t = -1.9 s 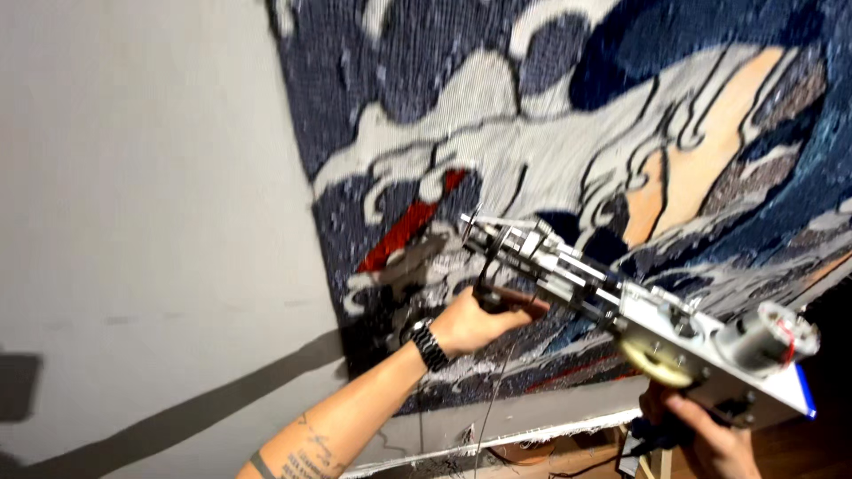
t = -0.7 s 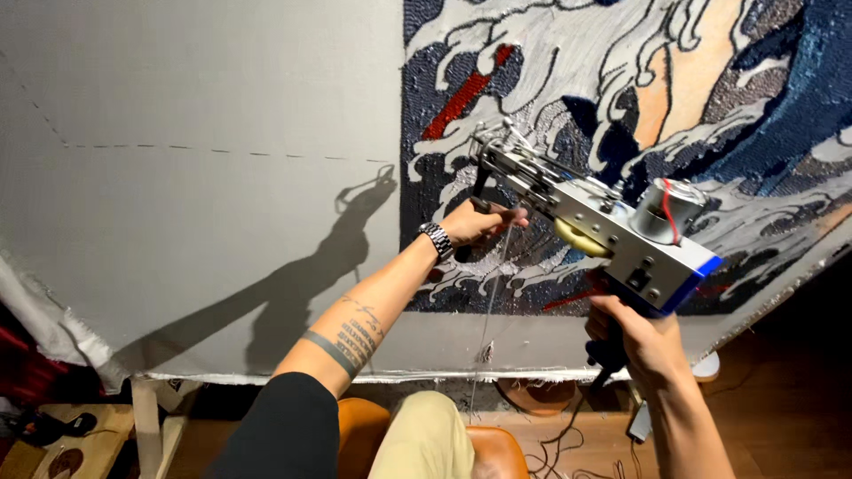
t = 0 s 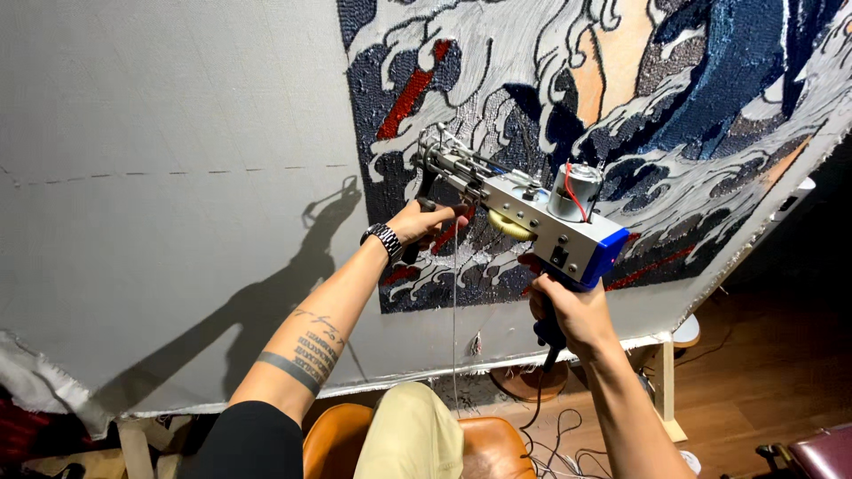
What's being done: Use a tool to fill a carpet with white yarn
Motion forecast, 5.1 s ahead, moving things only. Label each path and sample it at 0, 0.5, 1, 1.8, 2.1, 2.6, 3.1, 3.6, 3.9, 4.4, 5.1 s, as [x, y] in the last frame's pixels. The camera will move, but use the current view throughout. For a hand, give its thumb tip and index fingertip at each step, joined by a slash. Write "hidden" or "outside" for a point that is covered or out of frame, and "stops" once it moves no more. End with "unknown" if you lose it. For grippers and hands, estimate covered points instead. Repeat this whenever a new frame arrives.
left hand: [463, 210]/[458, 224] [474, 216]/[464, 225] [466, 203]/[468, 205] [454, 200]/[439, 216] [458, 208]/[440, 223] [459, 217]/[441, 233] [458, 220]/[440, 234] [461, 222]/[443, 236] [461, 222]/[444, 237] [455, 222]/[437, 238] [462, 210]/[465, 210]
right hand: [534, 285]/[542, 300] [540, 282]/[552, 296] [529, 265]/[535, 277] [519, 267]/[525, 280] [522, 272]/[529, 289] [523, 284]/[527, 296] [526, 290]/[527, 302] [526, 290]/[528, 301] [527, 297]/[528, 309] [521, 291]/[524, 307] [513, 280]/[516, 285]

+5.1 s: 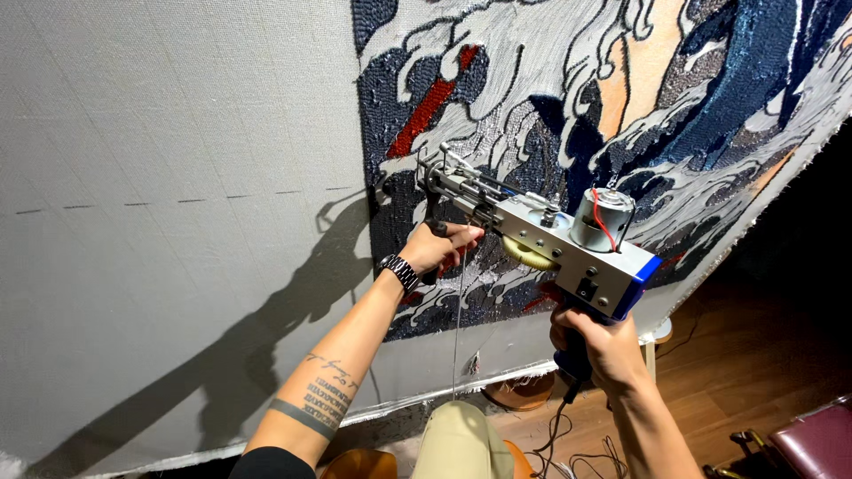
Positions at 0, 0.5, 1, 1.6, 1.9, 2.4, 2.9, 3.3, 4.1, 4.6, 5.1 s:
silver and blue tufting gun: [551, 246] [559, 243] [561, 242] [549, 231] [543, 229] [537, 229] [515, 221] [490, 216] [496, 205] [506, 202] [526, 222]
left hand: [477, 232]/[475, 231] [481, 236]/[481, 239] [479, 237]/[478, 246] [475, 229]/[460, 224] [472, 229]/[458, 224] [468, 229]/[453, 225] [443, 220]/[427, 224] [412, 207]/[397, 217] [392, 192]/[381, 201] [422, 195]/[392, 187] [471, 211]/[465, 210]
right hand: [554, 316]/[559, 322] [564, 313]/[551, 293] [568, 310]/[557, 296] [553, 304]/[558, 314] [548, 300]/[553, 306] [543, 301]/[547, 311] [522, 290]/[532, 310] [506, 277]/[511, 277] [499, 267]/[501, 285] [507, 267]/[507, 286] [528, 286]/[536, 302]

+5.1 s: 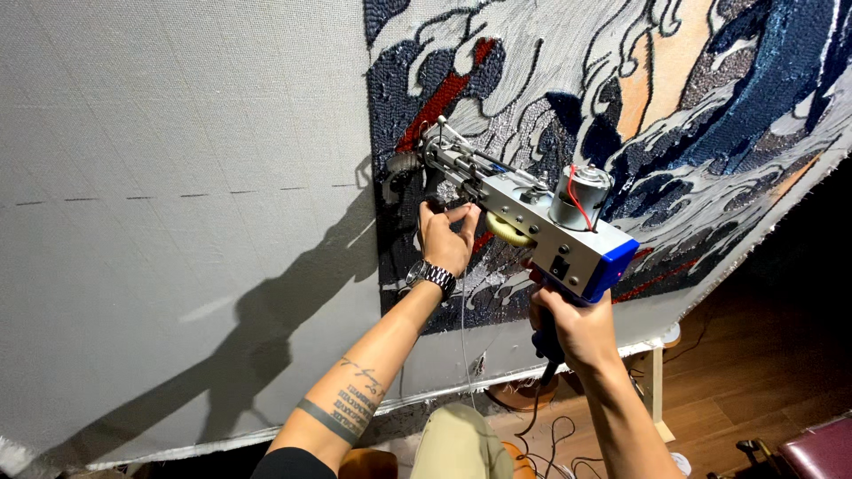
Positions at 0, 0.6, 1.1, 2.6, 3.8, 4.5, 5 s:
silver and blue tufting gun: [535, 224] [558, 238] [572, 239] [534, 220] [514, 199] [545, 223] [574, 224]
left hand: [478, 210]/[472, 209] [493, 215]/[487, 211] [501, 211]/[496, 207] [484, 226]/[480, 222] [478, 209]/[452, 190] [486, 213]/[479, 211] [502, 204]/[495, 200]
right hand: [537, 292]/[544, 309] [557, 307]/[556, 294] [567, 306]/[558, 281] [531, 287]/[538, 296] [517, 270]/[517, 288] [538, 296]/[542, 312] [554, 301]/[557, 312]

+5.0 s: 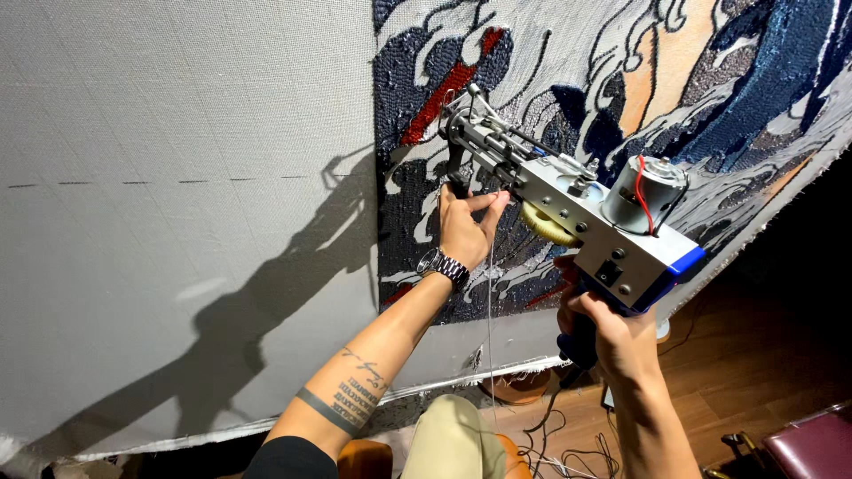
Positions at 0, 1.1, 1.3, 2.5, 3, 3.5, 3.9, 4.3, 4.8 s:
silver and blue tufting gun: [580, 220] [581, 231] [576, 228] [521, 201] [508, 198] [510, 186] [520, 199] [543, 216] [576, 228]
left hand: [507, 199]/[499, 195] [507, 227]/[502, 220] [504, 230]/[499, 223] [477, 214]/[467, 204] [468, 209]/[453, 191] [470, 199]/[448, 178] [468, 191]/[460, 185] [479, 205]/[475, 204] [498, 201]/[491, 201]
right hand: [561, 295]/[565, 306] [569, 307]/[573, 312] [565, 307]/[572, 314] [523, 276]/[528, 291] [507, 271]/[508, 296] [507, 258]/[509, 281] [518, 263]/[521, 278] [541, 287]/[538, 289] [562, 305]/[562, 312]

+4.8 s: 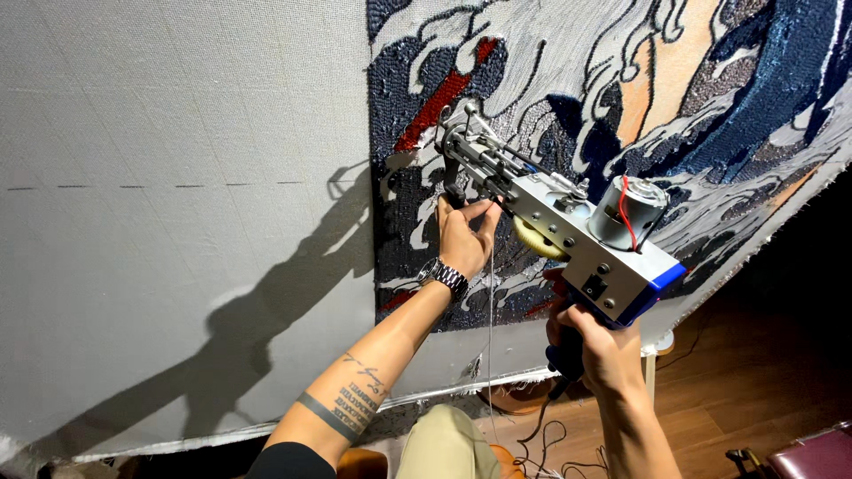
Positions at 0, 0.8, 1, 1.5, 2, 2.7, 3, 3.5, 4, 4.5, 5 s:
silver and blue tufting gun: [570, 236] [566, 234] [562, 231] [555, 227] [548, 221] [520, 207] [504, 205] [506, 195] [512, 199] [537, 213] [571, 234]
left hand: [495, 208]/[488, 207] [501, 222]/[494, 219] [499, 224]/[493, 223] [490, 234]/[489, 228] [482, 237]/[485, 231] [477, 218]/[465, 208] [464, 216]/[451, 198] [467, 212]/[447, 194] [464, 194]/[457, 184] [482, 204]/[473, 206] [501, 209]/[495, 205]
right hand: [553, 313]/[552, 320] [566, 310]/[572, 315] [564, 310]/[560, 299] [551, 311]/[560, 319] [547, 298]/[555, 303] [520, 279]/[519, 278] [499, 274]/[503, 305] [504, 269]/[505, 293] [510, 271]/[508, 295] [531, 285]/[531, 291] [556, 314]/[557, 319]

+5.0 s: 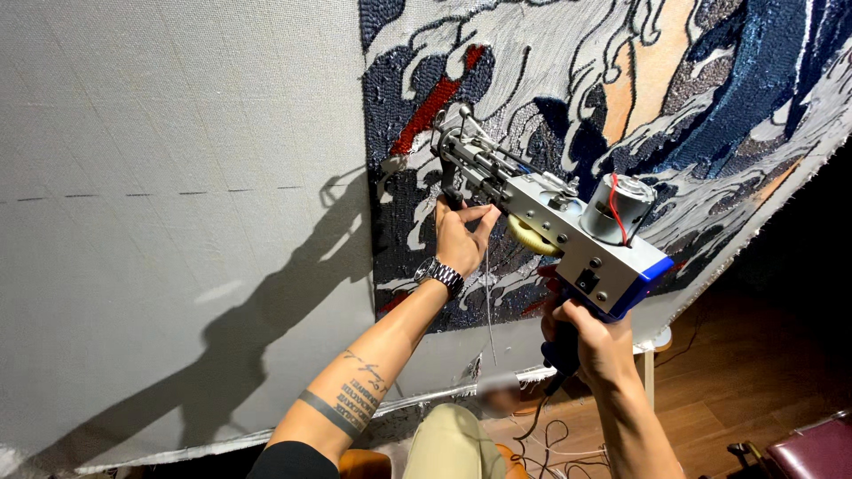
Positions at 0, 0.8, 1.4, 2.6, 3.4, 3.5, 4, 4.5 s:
silver and blue tufting gun: [562, 233] [550, 230] [531, 213] [494, 194] [510, 206] [513, 206] [547, 228] [569, 235]
left hand: [495, 211]/[489, 208] [489, 233]/[486, 228] [483, 227]/[480, 222] [463, 208]/[442, 189] [466, 202]/[457, 191] [471, 201]/[462, 192] [489, 213]/[481, 209] [499, 213]/[496, 215]
right hand: [549, 309]/[550, 313] [543, 304]/[547, 309] [531, 283]/[538, 287] [503, 268]/[508, 292] [510, 279]/[508, 302] [513, 284]/[513, 303] [546, 303]/[544, 308] [570, 305]/[558, 282]

